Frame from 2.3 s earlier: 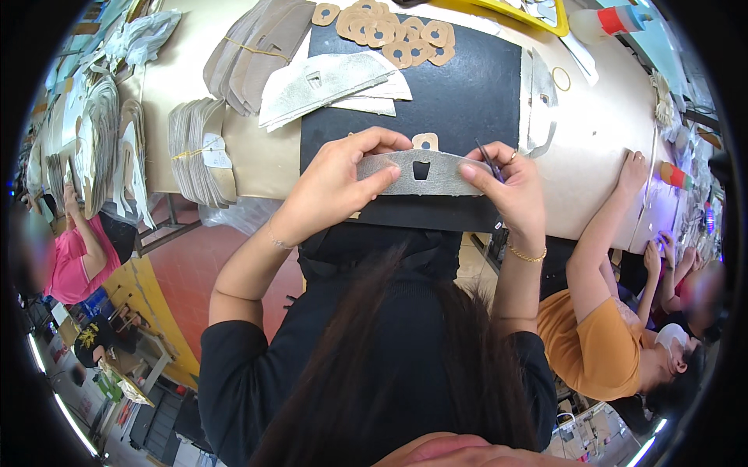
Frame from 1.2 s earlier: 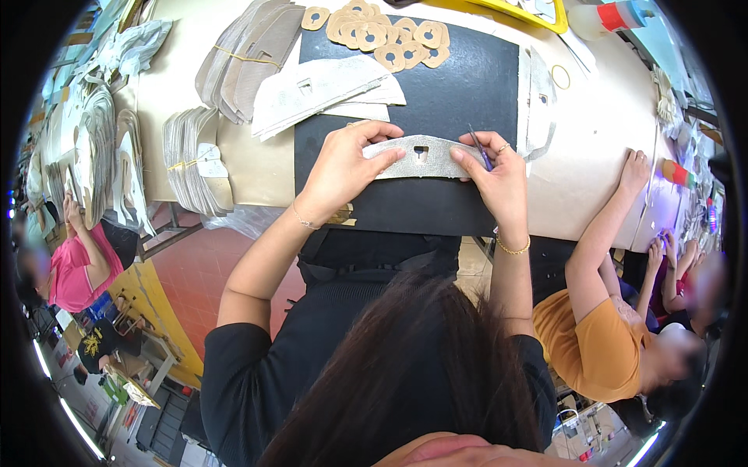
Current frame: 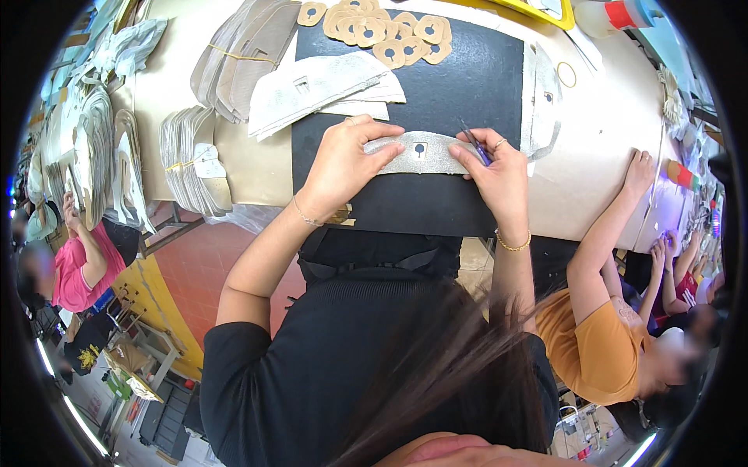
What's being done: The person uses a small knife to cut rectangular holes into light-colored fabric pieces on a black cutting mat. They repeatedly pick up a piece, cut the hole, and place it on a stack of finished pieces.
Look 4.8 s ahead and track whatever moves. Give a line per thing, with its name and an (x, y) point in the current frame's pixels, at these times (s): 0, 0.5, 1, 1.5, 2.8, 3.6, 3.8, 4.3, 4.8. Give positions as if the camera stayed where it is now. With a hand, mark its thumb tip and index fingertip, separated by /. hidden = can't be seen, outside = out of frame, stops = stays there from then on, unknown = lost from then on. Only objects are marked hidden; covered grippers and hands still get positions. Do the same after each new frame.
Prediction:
left hand: (402, 150)/(398, 131) (398, 143)/(398, 127) (398, 141)/(398, 126) (398, 143)/(396, 127) (388, 151)/(411, 143) stops

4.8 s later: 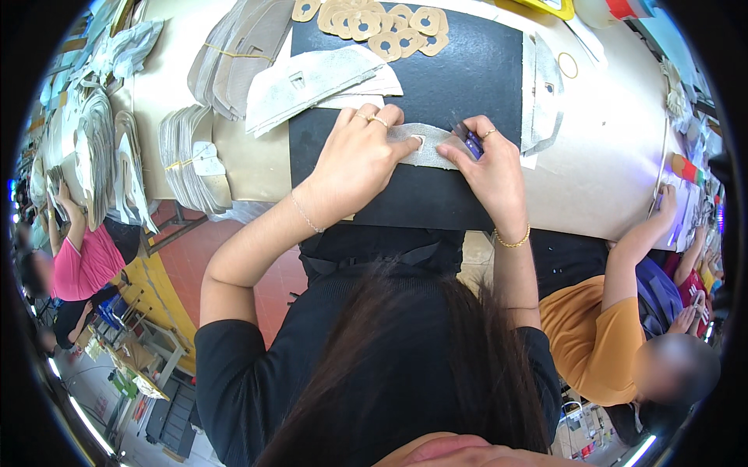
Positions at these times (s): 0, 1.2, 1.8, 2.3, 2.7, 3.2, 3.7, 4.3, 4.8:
purple thread snips: (469, 138) (467, 134) (468, 134) (468, 134) (467, 135) (469, 139) (467, 158) (470, 149) (466, 148)
silvery curved fabric piece with a hole: (421, 145) (421, 143) (420, 143) (421, 143) (421, 144) (420, 144) (418, 167) (420, 150) (418, 151)
left hand: (392, 152)/(414, 142) (396, 158)/(411, 141) (394, 162)/(401, 141) (392, 165)/(402, 143) (393, 175)/(406, 149) (397, 173)/(415, 152) (397, 179)/(395, 144) (398, 154)/(397, 131) (398, 157)/(396, 131)
right hand: (444, 146)/(463, 134) (442, 142)/(460, 128) (443, 141)/(461, 129) (443, 141)/(461, 129) (443, 141)/(462, 130) (441, 147)/(457, 130) (440, 170)/(450, 156) (441, 156)/(456, 137) (441, 157)/(457, 139)

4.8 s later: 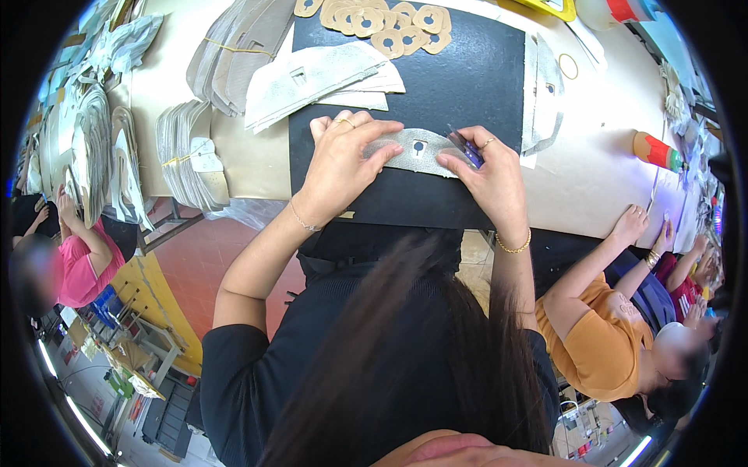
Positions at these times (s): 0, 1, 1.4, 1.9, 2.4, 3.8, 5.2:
purple thread snips: (466, 147) (465, 147) (462, 145) (459, 146) (458, 144) (451, 126) (462, 134)
silvery curved fabric piece with a hole: (418, 149) (418, 149) (418, 149) (418, 149) (421, 149) (545, 93) (545, 93)
silvery curved fabric piece with a hole: (302, 78) (302, 78) (302, 78) (302, 78) (302, 78) (316, 72) (377, 120)
left hand: (399, 155)/(396, 129) (397, 153)/(396, 132) (397, 151)/(395, 131) (395, 152)/(397, 129) (391, 178)/(413, 159) (319, 66)/(306, 40) (333, 144)/(339, 119)
right hand: (441, 155)/(457, 138) (440, 154)/(457, 137) (442, 155)/(456, 137) (440, 152)/(454, 136) (438, 152)/(453, 135) (442, 121)/(445, 113) (424, 141)/(428, 125)

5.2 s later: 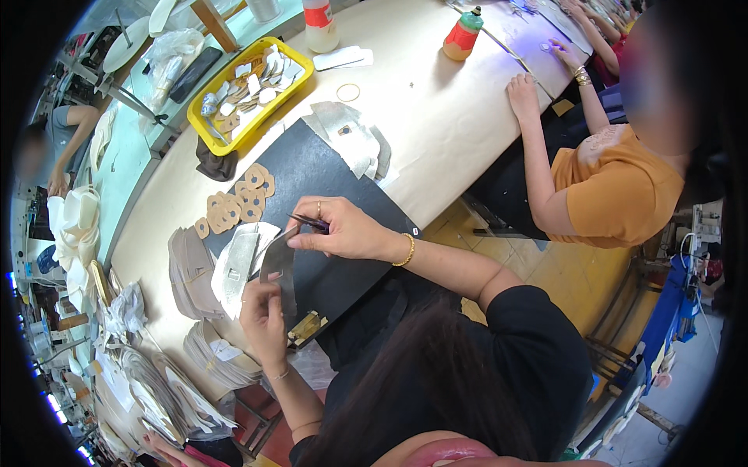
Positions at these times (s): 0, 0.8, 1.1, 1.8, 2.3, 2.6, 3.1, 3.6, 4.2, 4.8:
purple thread snips: (312, 222) (319, 233) (321, 238) (302, 255) (304, 255) (309, 240) (314, 247) (316, 249) (317, 255) (317, 260)
silvery curved fabric piece with a hole: (276, 259) (278, 270) (285, 273) (290, 281) (293, 279) (296, 273) (297, 270) (299, 271) (309, 280) (313, 285)
left hand: (277, 290)/(266, 275) (273, 276)/(265, 259) (287, 279)/(287, 268) (291, 280)/(295, 272) (297, 281)/(300, 272) (305, 282)/(301, 269) (312, 285)/(295, 269) (311, 284)/(296, 270) (323, 294)/(307, 281) (322, 305)/(313, 294)
right hand: (294, 248)/(294, 237) (303, 244)/(306, 225) (310, 261)/(302, 234) (305, 265)/(295, 249) (305, 264)/(298, 249) (309, 252)/(302, 237) (312, 261)/(302, 242) (315, 262)/(305, 246) (318, 272)/(307, 255) (320, 277)/(311, 260)

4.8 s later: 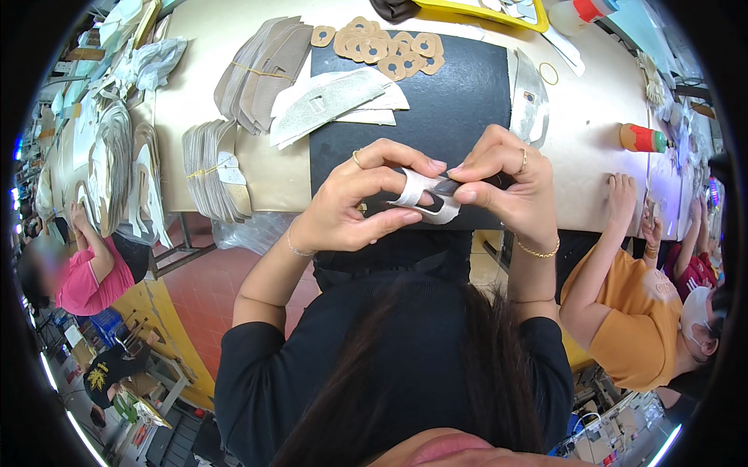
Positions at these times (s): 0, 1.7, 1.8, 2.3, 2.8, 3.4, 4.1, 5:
purple thread snips: (460, 182) (442, 205) (439, 203) (439, 219) (479, 119) (484, 86) hidden (437, 119)
silvery curved fabric piece with a hole: (425, 196) (423, 236) (420, 233) (420, 243) (434, 204) (415, 192) (402, 204) (415, 221)
left hand: (414, 221)/(422, 205) (416, 232)/(438, 227) (415, 231)/(434, 229) (412, 248)/(423, 243) (386, 195)/(415, 214) (402, 206)/(407, 162) (382, 213)/(393, 188) (396, 223)/(406, 209)
right hand: (448, 198)/(454, 176) (451, 215)/(460, 193) (448, 215)/(458, 193) (448, 230)/(456, 206) (485, 116)/(491, 116) (481, 97)/(472, 76) (420, 52)/(415, 37) (426, 124)/(436, 118)

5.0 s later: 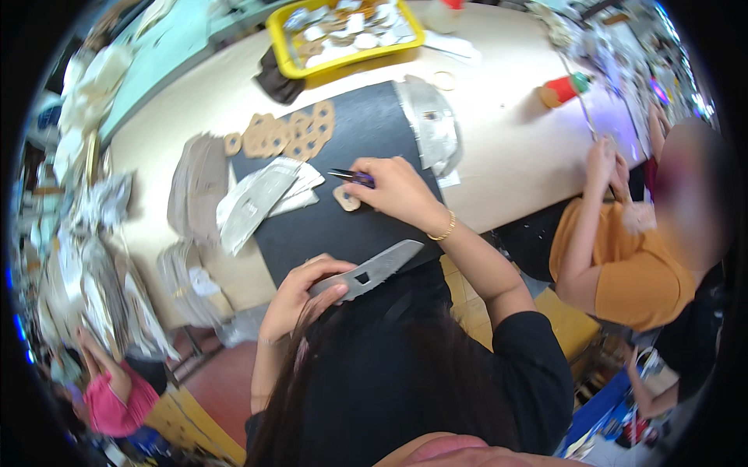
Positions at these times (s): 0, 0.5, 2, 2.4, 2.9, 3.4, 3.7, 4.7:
purple thread snips: (354, 177) (389, 190) hidden (409, 201) stops
silvery curved fabric piece with a hole: (365, 278) (367, 284) (354, 223) stops
tan keyhole patch: (347, 197) (350, 221) (350, 221) (350, 221) (350, 221) (350, 221) (350, 221) hidden
left hand: (348, 286)/(354, 270) (353, 289)/(362, 275) (339, 229)/(333, 208) (337, 230)/(333, 210) (339, 230)/(333, 211) (338, 229)/(333, 210) (339, 227)/(333, 209) (351, 253)/(353, 237)
right hand: (346, 187)/(354, 177) (368, 200)/(376, 195) unknown

